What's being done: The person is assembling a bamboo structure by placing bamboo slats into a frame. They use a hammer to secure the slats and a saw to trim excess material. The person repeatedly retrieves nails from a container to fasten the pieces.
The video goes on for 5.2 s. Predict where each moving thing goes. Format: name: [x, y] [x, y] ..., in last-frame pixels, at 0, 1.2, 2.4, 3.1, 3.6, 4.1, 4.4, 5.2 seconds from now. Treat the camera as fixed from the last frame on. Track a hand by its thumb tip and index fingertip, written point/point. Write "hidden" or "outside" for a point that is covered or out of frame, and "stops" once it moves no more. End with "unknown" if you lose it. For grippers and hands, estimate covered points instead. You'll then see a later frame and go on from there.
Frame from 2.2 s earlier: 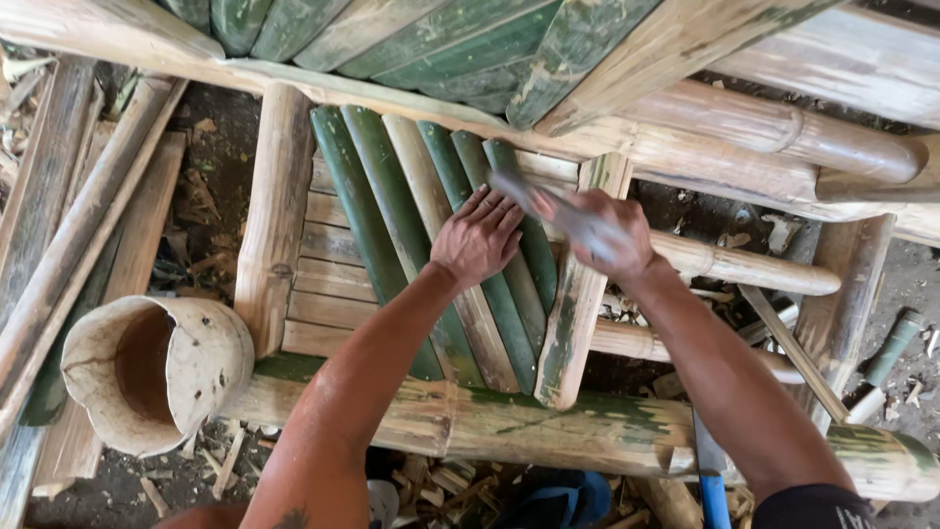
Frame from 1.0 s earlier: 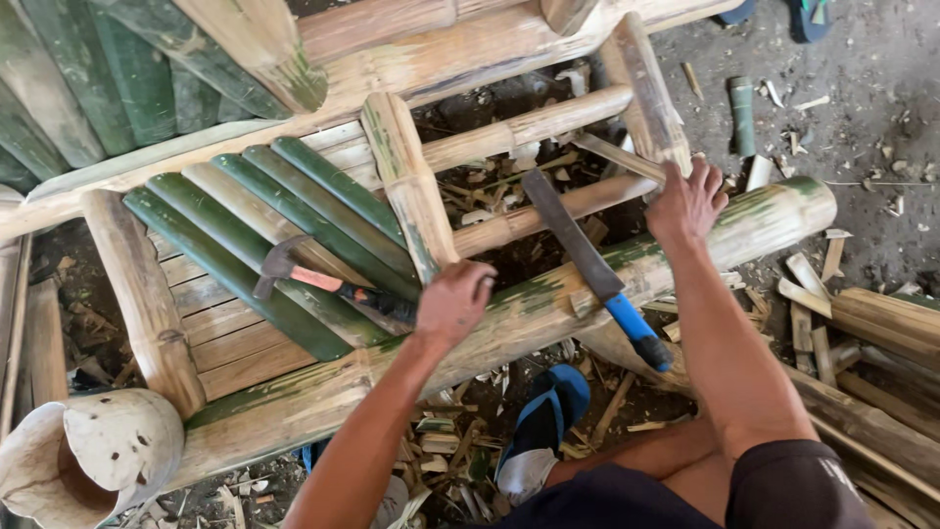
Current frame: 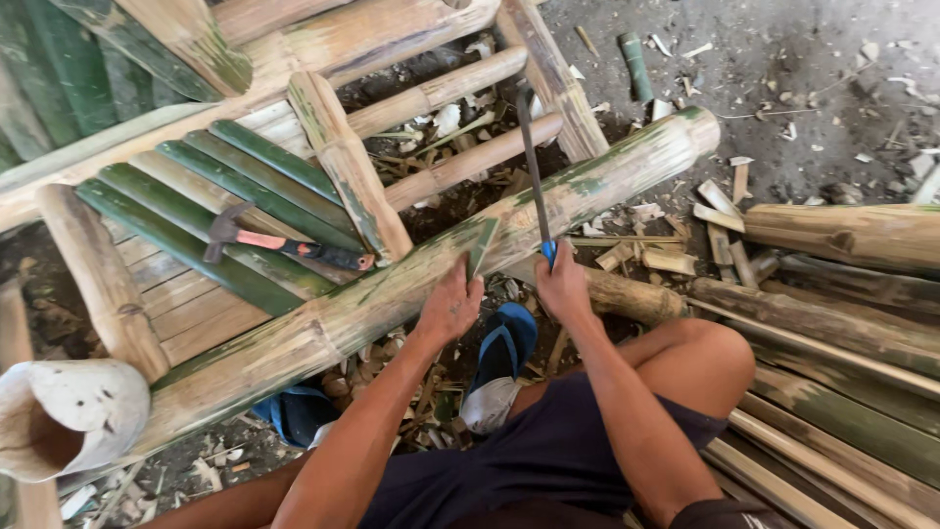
machete with blue handle: [539, 203] [523, 207] [527, 217] [341, 97] [313, 78] [335, 151] [324, 178] [292, 169]
green bamboo slat: [480, 250] [519, 256] [506, 255] [274, 145] [261, 127] stops
left hand: [481, 276]/[465, 246] [507, 283]/[500, 271] [505, 277]/[490, 256] [278, 171]/[276, 161] [294, 163]/[299, 130] [296, 161]/[295, 124] [294, 156]/[291, 121] [290, 156]/[289, 136]
right hand: [542, 254]/[555, 244] [543, 269]/[558, 257] [531, 272]/[543, 268] [340, 171]/[357, 165] [329, 162]/[354, 149] [370, 233]/[380, 229] [381, 272]/[391, 243] [350, 268]/[351, 216]

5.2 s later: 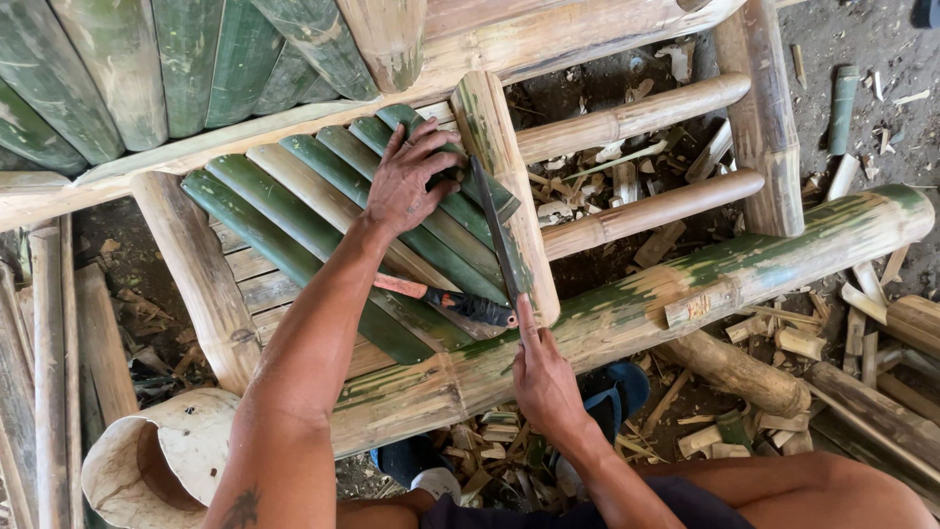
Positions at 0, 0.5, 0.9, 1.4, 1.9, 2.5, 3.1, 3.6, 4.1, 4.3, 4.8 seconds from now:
machete with blue handle: [504, 257] [510, 273] [607, 359] [749, 344] [795, 384] [713, 306] [717, 320] [850, 355] [744, 326] [845, 361] [707, 318]
green bamboo slat: [449, 162] [451, 162] [492, 200] [747, 413] [736, 401] [745, 416] [761, 403] [768, 381] [765, 385] stops
left hand: [454, 191]/[461, 169] [458, 186]/[462, 166] [455, 177]/[462, 150] [663, 375]/[653, 349] [654, 374]/[640, 352] [666, 383]/[649, 361] [658, 357]/[628, 326] [652, 327]/[642, 329] [649, 318]/[662, 291] [646, 324]/[640, 323] [650, 329]/[644, 319]
right hand: [519, 350]/[530, 292] [533, 366]/[536, 310] [598, 434]/[634, 382] [715, 413]/[727, 399] [752, 412]/[787, 406] [705, 365]/[737, 342] [701, 378]/[715, 365] [802, 431]/[819, 416] [724, 379]/[717, 380] [802, 426]/[809, 411] [702, 381]/[719, 371]

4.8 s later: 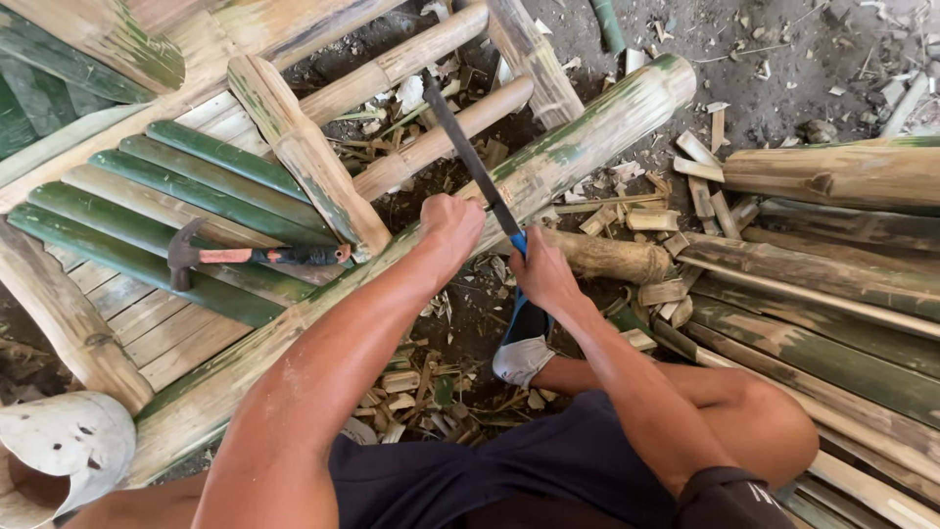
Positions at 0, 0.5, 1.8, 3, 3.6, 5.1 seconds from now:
claw hammer with orange and black handle: [250, 256] [250, 256] [250, 256] [250, 256] [226, 254] [217, 330]
machete with blue handle: [486, 188] [484, 189] [490, 185] [465, 171] stops
green bamboo slat: [483, 206] hidden [468, 208] [195, 112] [168, 127] [168, 127]
left hand: [465, 223]/[462, 218] [460, 222]/[452, 226] [445, 221]/[450, 220] [149, 188]/[152, 161] outside outside
right hand: [512, 249]/[524, 237] [513, 248]/[529, 237] [515, 240]/[529, 227] [243, 141]/[239, 111] [237, 272]/[242, 241] [215, 342]/[236, 330]

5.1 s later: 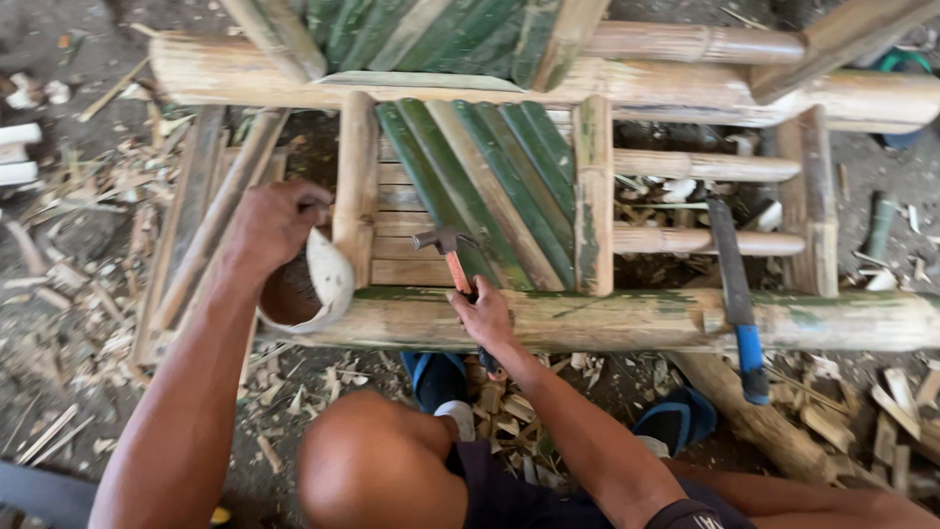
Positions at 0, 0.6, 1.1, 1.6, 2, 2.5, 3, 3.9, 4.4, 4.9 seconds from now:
claw hammer with orange and black handle: [463, 287] [621, 270] [625, 210] [601, 183] [596, 187] [590, 186] [611, 188] [443, 305] [424, 300] [512, 290]
left hand: [321, 212]/[324, 200] [564, 169]/[561, 160] [569, 179]/[565, 173] [569, 180]/[563, 172] [568, 181]/[564, 165] [547, 169]/[558, 134] [544, 169]/[559, 132] [303, 256]/[296, 265] [300, 267]/[309, 264] [293, 232]/[300, 227]
right hand: [452, 292]/[466, 293] [610, 280]/[617, 267] [625, 233]/[640, 190] [604, 214]/[599, 165] [605, 214]/[591, 172] [594, 204]/[589, 161] [612, 220]/[611, 174] [445, 319]/[446, 272] [425, 317]/[425, 274] [505, 299]/[515, 266]

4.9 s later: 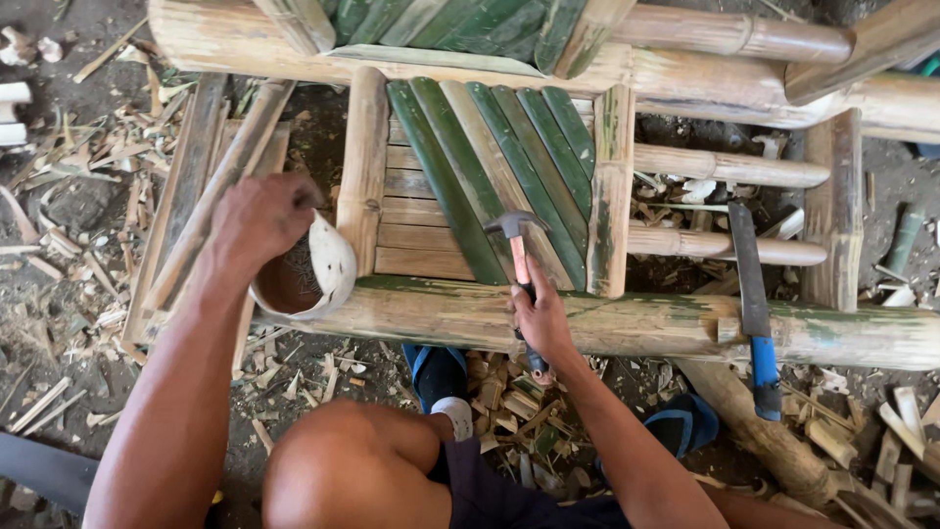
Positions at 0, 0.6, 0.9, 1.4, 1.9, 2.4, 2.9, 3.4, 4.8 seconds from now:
claw hammer with orange and black handle: [523, 279] [614, 134] [604, 148] [591, 119] [597, 129] [582, 122] [620, 119] [579, 220] [612, 296]
left hand: [306, 208]/[313, 203] [548, 103]/[547, 101] [565, 95]/[563, 91] [566, 99]/[561, 98] [564, 101]/[563, 97] [550, 103]/[555, 93] [539, 94]/[542, 88] [575, 115]/[582, 116] [763, 445]/[758, 442]
right hand: [515, 288]/[527, 255] [608, 168]/[629, 128] [598, 182]/[618, 143] [574, 163]/[606, 127] [584, 171]/[611, 143] [577, 174]/[613, 140] [596, 150]/[629, 110] [570, 235]/[575, 215] outside

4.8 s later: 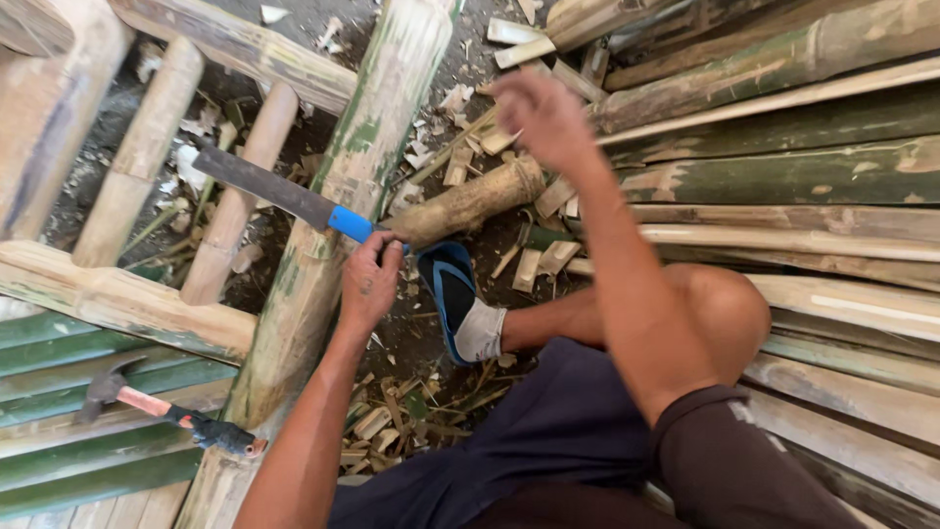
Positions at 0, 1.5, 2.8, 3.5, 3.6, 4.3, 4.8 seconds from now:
machete with blue handle: [301, 203] [301, 203] [301, 203] [319, 167] [316, 154] [308, 184] [316, 177]
short green bamboo piece: hidden hidden [289, 256] [345, 209] stops
left hand: [396, 243]/[401, 240] [517, 141]/[517, 138] [314, 272]/[283, 267] [358, 234]/[349, 235] [358, 230]/[349, 234] [355, 231]/[345, 231] [354, 237]/[339, 230]
right hand: [507, 101]/[493, 97] [550, 101]/[547, 93] [335, 163]/[332, 134] [381, 225]/[382, 199] [378, 220]/[379, 190] [373, 217]/[377, 193] [379, 213]/[387, 192]

